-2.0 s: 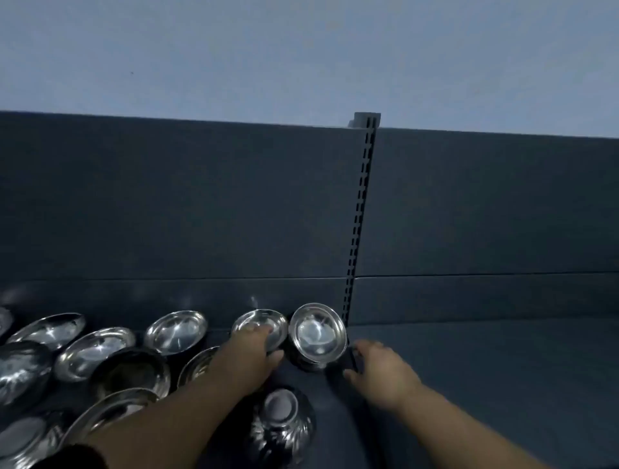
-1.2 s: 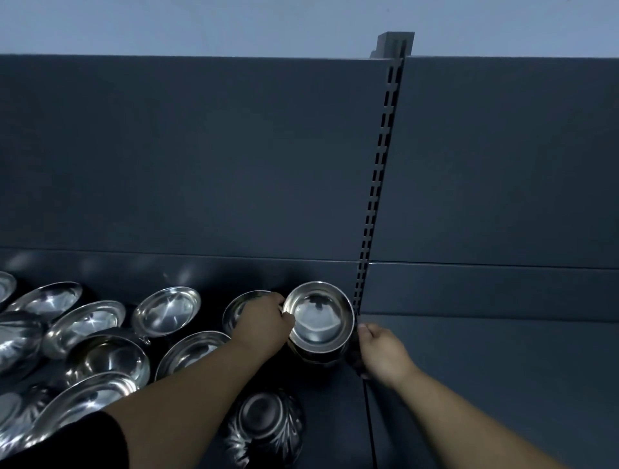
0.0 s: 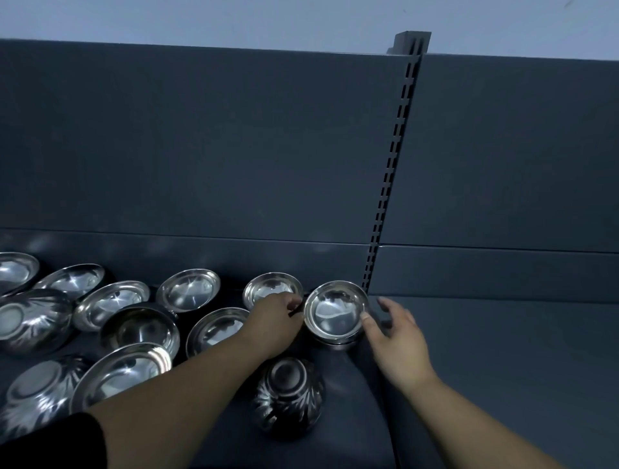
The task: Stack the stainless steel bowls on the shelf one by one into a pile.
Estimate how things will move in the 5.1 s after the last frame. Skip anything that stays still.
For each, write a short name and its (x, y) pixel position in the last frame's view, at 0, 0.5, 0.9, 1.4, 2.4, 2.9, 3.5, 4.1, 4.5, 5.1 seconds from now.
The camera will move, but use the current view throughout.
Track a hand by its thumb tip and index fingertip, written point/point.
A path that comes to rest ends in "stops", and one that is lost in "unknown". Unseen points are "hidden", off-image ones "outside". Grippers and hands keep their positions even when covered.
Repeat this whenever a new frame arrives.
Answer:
stainless steel bowl: (289, 395) (301, 391) (295, 336) (308, 308) (331, 316) (331, 316) hidden hidden hidden hidden
stainless steel bowl: (218, 333) (218, 333) (218, 333) (218, 333) (291, 301) (332, 298) (340, 292) stops
left hand: (302, 310)/(303, 299) (303, 432)/(306, 343) (310, 357)/(296, 296) (266, 301)/(262, 278) (269, 294)/(267, 299) (302, 308)/(304, 307) (323, 318)/(325, 299) (328, 310)/(319, 284) (281, 340)/(261, 295) (33, 386)/(38, 347)
right hand: (364, 314)/(377, 298) (327, 350)/(329, 353) (354, 330)/(324, 299) (336, 274)/(333, 276) (365, 292)/(370, 298) (374, 302)/(368, 304) (370, 317)/(370, 286) (371, 336)/(373, 296) (322, 368)/(327, 339) (153, 371)/(188, 348)

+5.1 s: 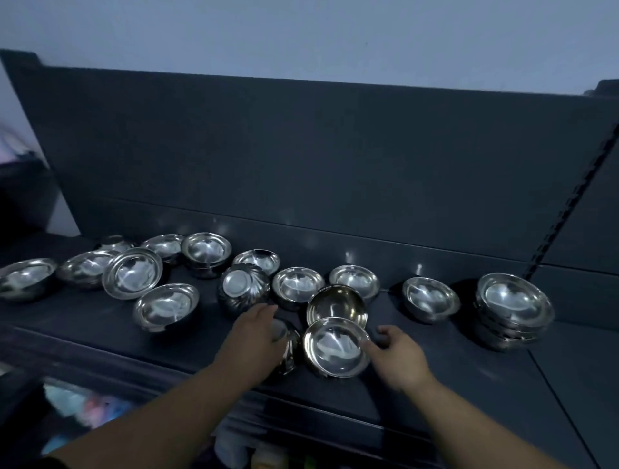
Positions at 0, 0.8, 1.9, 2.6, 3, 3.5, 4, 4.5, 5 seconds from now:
stainless steel bowl: (430, 299) (430, 299) (430, 299) (431, 296) (423, 268) (431, 279) (419, 300) (412, 328) hidden
stainless steel bowl: (354, 283) (354, 283) (354, 283) (354, 283) (354, 283) (358, 280) (375, 251) (403, 294) (407, 305)
stainless steel bowl: (337, 305) (337, 305) (337, 305) (337, 305) (337, 305) (337, 305) (337, 305) (337, 305) (395, 354)
stainless steel bowl: (337, 347) (339, 319) (371, 328) (378, 330) (389, 336) (389, 336) (389, 336) (389, 336) hidden
left hand: (288, 332)/(278, 304) (312, 302)/(310, 304) (349, 312)/(344, 309) (357, 303)/(354, 299) (357, 297)/(353, 286) (366, 297)/(364, 298) (375, 276)/(376, 267) (394, 316)/(396, 312) (392, 311)/(366, 292)
right hand: (361, 339)/(375, 328) (363, 301)/(363, 311) (410, 341)/(408, 337) (433, 310)/(425, 318) (439, 286)/(432, 288) (453, 295)/(445, 294) (445, 308)/(436, 312) (440, 312)/(437, 324) (443, 300)/(429, 307)

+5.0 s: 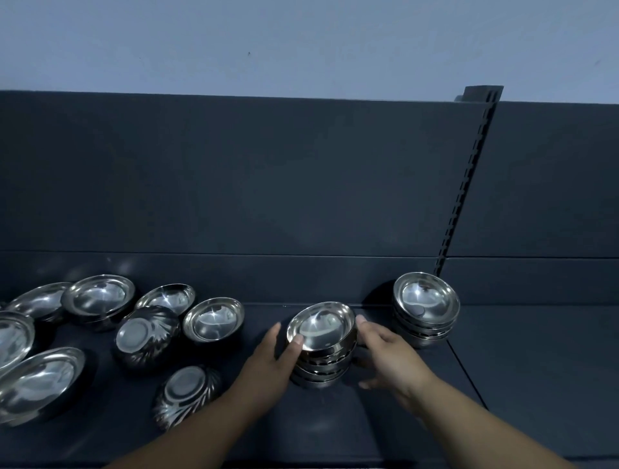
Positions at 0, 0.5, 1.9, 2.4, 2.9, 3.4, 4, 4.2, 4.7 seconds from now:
stainless steel bowl: (321, 328) (345, 318) (332, 309) stops
stainless steel bowl: (318, 381) (344, 369) hidden hidden hidden hidden hidden hidden hidden
stainless steel bowl: (187, 396) (187, 396) (161, 407) (163, 396) (144, 360) (56, 345) (37, 355) (71, 346) (148, 378)
stainless steel bowl: (145, 337) (145, 337) (145, 337) (145, 337) (145, 337) (150, 331) (145, 320) (178, 309) (216, 333)
left hand: (305, 338)/(283, 318) (336, 337)/(315, 321) (97, 434)/(98, 379) (118, 409)/(125, 362) (114, 348)/(138, 322) (14, 364)/(20, 372) outside/(4, 382) (34, 372)/(42, 366) (133, 382)/(121, 394)
right hand: (353, 317)/(344, 325) (372, 316)/(369, 312) (137, 426)/(190, 351) (142, 422)/(186, 353) (163, 332)/(163, 346) (136, 357)/(150, 305) (129, 355)/(146, 290) (144, 330)/(191, 282) (232, 311)/(202, 337)

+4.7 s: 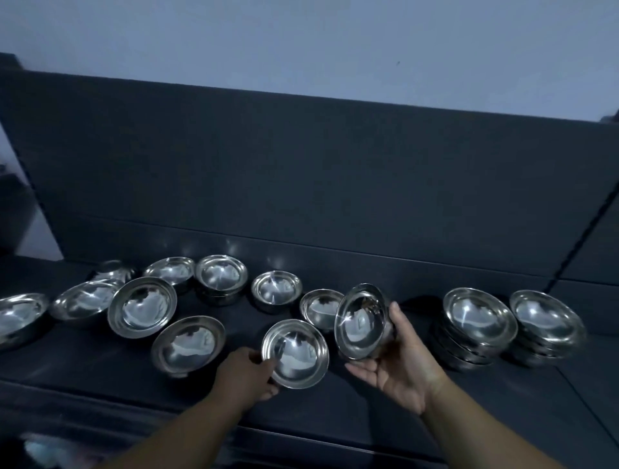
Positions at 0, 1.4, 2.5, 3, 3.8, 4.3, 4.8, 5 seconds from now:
stainless steel bowl: (295, 354) (292, 372) (292, 372) (292, 372) (339, 385) (402, 373) hidden hidden
stainless steel bowl: (363, 322) (292, 349) (292, 349) hidden hidden hidden hidden hidden
stainless steel bowl: (321, 308) (334, 303) (294, 330) (295, 354) hidden hidden hidden hidden
stainless steel bowl: (189, 345) (189, 345) (217, 307) (293, 323) (344, 334) (403, 323) (401, 314) (401, 314)
left hand: (280, 356)/(272, 364) (254, 349)/(254, 355) (191, 319)/(194, 319) (265, 308)/(265, 307) (317, 328)/(318, 314) (399, 343)/(390, 326) (377, 383)/(345, 338) (321, 380)/(291, 339)
right hand: (389, 304)/(346, 324) (348, 313)/(345, 313) (319, 320)/(313, 320) (336, 317)/(324, 330) (374, 346)/(376, 336) (431, 344)/(429, 333) (391, 393)/(396, 383) (351, 388)/(354, 361)

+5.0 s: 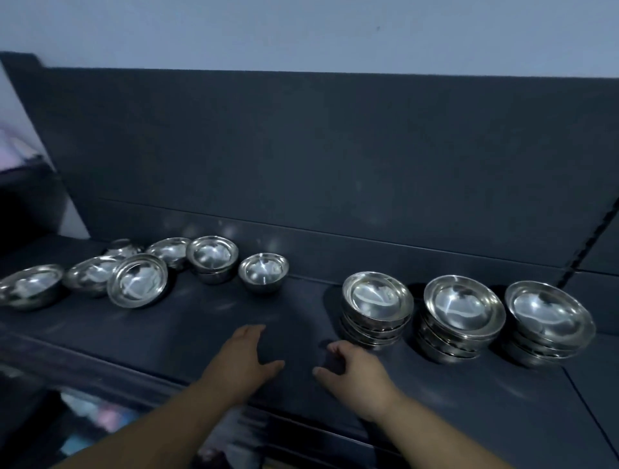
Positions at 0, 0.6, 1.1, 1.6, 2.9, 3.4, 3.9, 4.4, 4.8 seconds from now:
stainless steel bowl: (137, 280) (133, 278) (142, 281) (174, 289) (196, 321) stops
stainless steel bowl: (263, 272) (263, 272) (263, 272) (263, 272) (211, 295) (211, 296) (203, 304) (203, 304) hidden
stainless steel bowl: (212, 253) (212, 253) (212, 253) (212, 253) (213, 253) (204, 243) (185, 264) (163, 280) (167, 278)
left hand: (286, 359)/(265, 318) (122, 296)/(114, 268) (118, 277)/(121, 263) (158, 292)/(160, 281) (196, 252)/(192, 258) (186, 248)/(190, 253) (161, 268)/(169, 267) (138, 282)/(146, 276) (143, 276)/(149, 271)
right hand: (312, 369)/(325, 344) (183, 300)/(208, 282) (159, 291)/(168, 288) (215, 278)/(216, 293) (226, 288)/(231, 296) (223, 286)/(235, 298) (232, 280)/(231, 295) (203, 275)/(196, 287) (223, 263)/(231, 273)

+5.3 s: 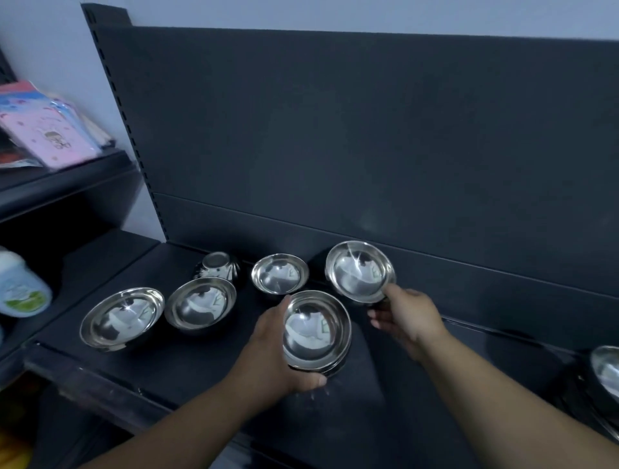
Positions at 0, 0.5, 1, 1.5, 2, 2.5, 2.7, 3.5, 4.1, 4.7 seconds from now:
stainless steel bowl: (314, 330) (311, 350) hidden hidden hidden hidden hidden hidden hidden hidden
stainless steel bowl: (360, 272) (329, 310) (312, 325) (428, 382) (523, 390) (493, 350) (493, 350) (493, 350) hidden hidden
stainless steel bowl: (200, 305) (200, 305) (200, 305) (200, 305) (200, 305) (200, 305) (200, 305) (200, 305) (203, 304) (174, 278)
left hand: (324, 386)/(295, 294) (317, 392)/(298, 288) (315, 388)/(290, 305) (418, 451)/(392, 348) outside/(484, 379) outside/(451, 400) outside/(391, 401) (94, 399)/(79, 350) (104, 317)/(79, 297) (112, 295)/(121, 291)
right hand: (380, 287)/(374, 295) (360, 305)/(358, 315) (333, 326)/(337, 324) (434, 399)/(439, 383) (564, 443)/(550, 409) (506, 460)/(505, 442) outside/(467, 445) (187, 385)/(220, 346) (210, 305)/(227, 302) (193, 275)/(190, 278)

